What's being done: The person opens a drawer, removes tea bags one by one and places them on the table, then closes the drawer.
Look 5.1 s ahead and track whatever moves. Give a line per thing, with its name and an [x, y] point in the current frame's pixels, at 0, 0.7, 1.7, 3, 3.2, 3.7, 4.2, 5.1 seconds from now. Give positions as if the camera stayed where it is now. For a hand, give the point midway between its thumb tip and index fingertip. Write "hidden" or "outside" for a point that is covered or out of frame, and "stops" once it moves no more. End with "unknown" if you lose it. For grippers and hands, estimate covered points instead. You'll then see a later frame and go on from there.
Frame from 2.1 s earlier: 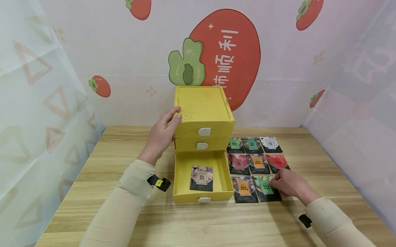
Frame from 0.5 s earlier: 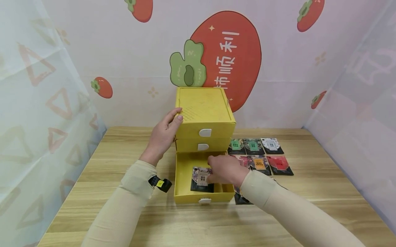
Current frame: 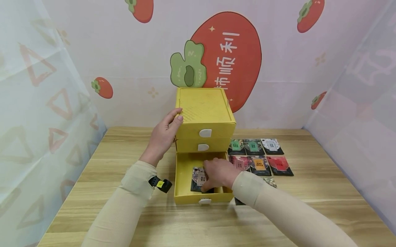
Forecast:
beige and black tea bag: [201, 180] [200, 180] [199, 182] [207, 169] [213, 167] [227, 161] [242, 159] [277, 169]
right hand: [202, 185] [201, 183] [202, 182] [210, 169] [218, 166] [229, 160] [248, 158] [279, 169]

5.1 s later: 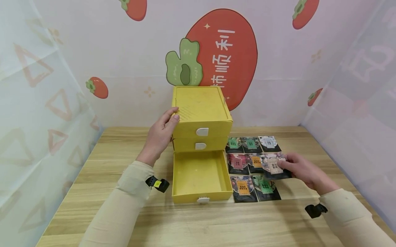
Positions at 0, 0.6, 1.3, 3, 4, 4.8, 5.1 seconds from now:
beige and black tea bag: [275, 166] [288, 178] [289, 186] [288, 187] hidden [289, 187] [289, 187]
right hand: [277, 166] [288, 178] [294, 186] [294, 179] [243, 162] [202, 199] [203, 201]

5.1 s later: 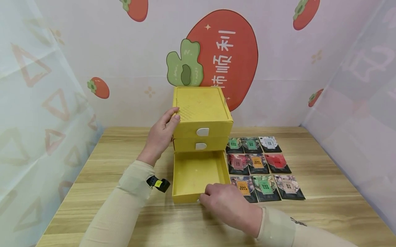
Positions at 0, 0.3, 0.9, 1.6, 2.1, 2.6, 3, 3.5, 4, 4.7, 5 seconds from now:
yellow drawer with white tab: [201, 177] [201, 177] [201, 177] [201, 173] [201, 169] [201, 167] [201, 166] [200, 165] [200, 164] stops
right hand: [203, 201] [204, 201] [204, 201] [205, 194] [205, 187] [203, 185] [202, 183] [201, 181] [201, 179] [201, 174] [201, 172]

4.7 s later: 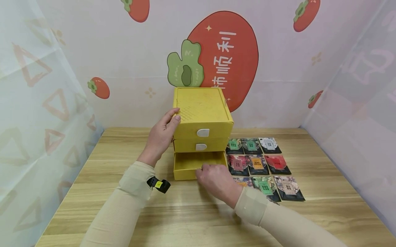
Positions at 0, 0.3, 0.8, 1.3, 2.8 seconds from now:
right hand: [201, 175] [201, 173] [200, 169] [201, 166] unknown

